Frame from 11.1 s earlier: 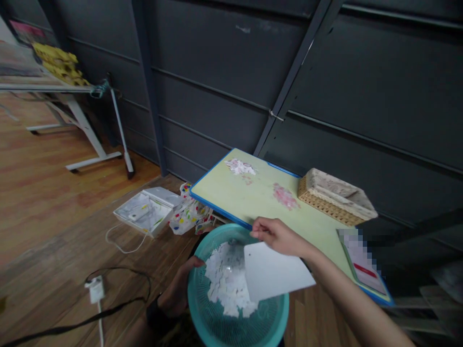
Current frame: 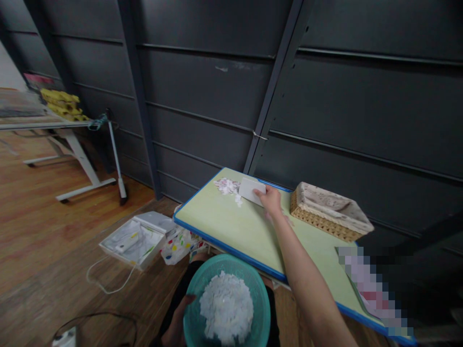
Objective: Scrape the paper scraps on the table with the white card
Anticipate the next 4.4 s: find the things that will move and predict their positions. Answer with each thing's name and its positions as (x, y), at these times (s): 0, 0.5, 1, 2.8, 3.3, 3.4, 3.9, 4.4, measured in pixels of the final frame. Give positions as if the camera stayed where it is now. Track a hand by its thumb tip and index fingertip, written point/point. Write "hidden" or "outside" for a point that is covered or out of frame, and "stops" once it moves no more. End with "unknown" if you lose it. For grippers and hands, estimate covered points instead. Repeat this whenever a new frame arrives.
white card: (252, 190) (259, 193) (258, 191) (248, 191) (249, 192) (249, 193) (253, 194) (247, 200)
teal plastic basket: hidden (227, 305) hidden hidden hidden hidden (227, 305) (220, 297)
white paper scraps: (238, 199) (240, 200) (242, 200) (240, 200) (239, 202) (239, 203) (239, 208) (237, 210)
right hand: (256, 190)/(258, 192) (264, 189)/(265, 192) (262, 189)/(264, 192) (256, 190)/(257, 193) (255, 191)/(258, 194) (255, 191)/(257, 195) (258, 192)/(259, 194) (253, 201)/(254, 196)

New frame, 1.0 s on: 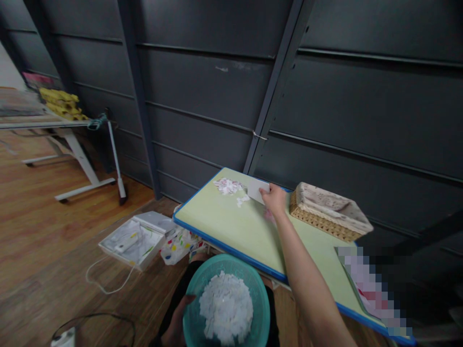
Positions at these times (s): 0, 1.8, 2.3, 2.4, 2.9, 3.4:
white card: (258, 191) (248, 191) (249, 191) (249, 193) (253, 194) (247, 200)
teal plastic basket: hidden hidden hidden hidden (227, 305) (220, 297)
white paper scraps: (242, 200) (240, 199) (239, 202) (239, 203) (239, 208) (237, 210)
right hand: (262, 189)/(264, 192) (256, 190)/(257, 193) (255, 190)/(258, 194) (255, 191)/(257, 195) (258, 192)/(259, 193) (253, 201)/(254, 196)

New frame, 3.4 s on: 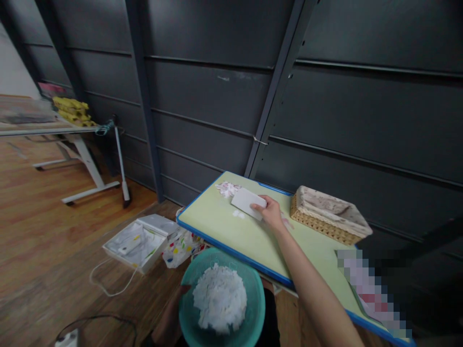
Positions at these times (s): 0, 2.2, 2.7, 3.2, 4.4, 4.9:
white card: (248, 203) (245, 192) (250, 193) (255, 195) (262, 209) (254, 233)
teal plastic basket: (221, 299) (213, 285) hidden hidden (217, 285) (219, 286)
white paper scraps: (239, 213) (240, 199) (238, 200) (239, 202) (248, 211) (238, 205)
left hand: (193, 285)/(200, 281) (181, 252)/(188, 250) unknown
right hand: (254, 204)/(255, 200) (253, 191)/(252, 193) (258, 193)/(256, 193) (263, 195)/(262, 195) (268, 212)/(265, 211) (262, 239)/(255, 235)

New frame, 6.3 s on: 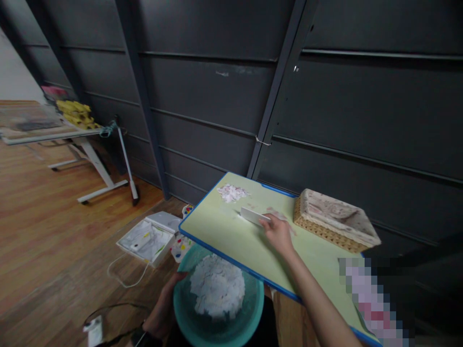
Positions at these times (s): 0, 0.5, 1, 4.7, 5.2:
white card: (254, 217) (264, 224) (247, 245) (246, 193) (253, 194)
white paper scraps: (239, 217) (243, 226) (230, 241) hidden hidden
right hand: (264, 219)/(260, 218) (271, 229)/(268, 227) (255, 250)/(246, 247) (250, 192)/(249, 192) (257, 193)/(255, 193)

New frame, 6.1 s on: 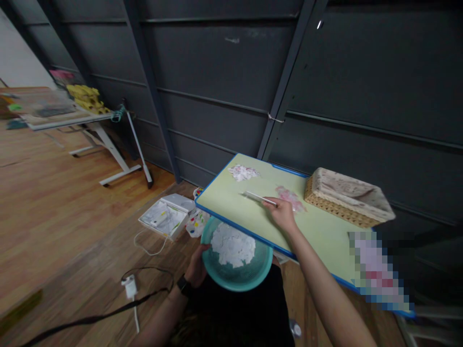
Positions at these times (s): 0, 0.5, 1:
white card: (260, 200) (260, 214) (259, 220)
right hand: (264, 203)/(260, 201) (264, 218)/(260, 217) (264, 225)/(260, 223)

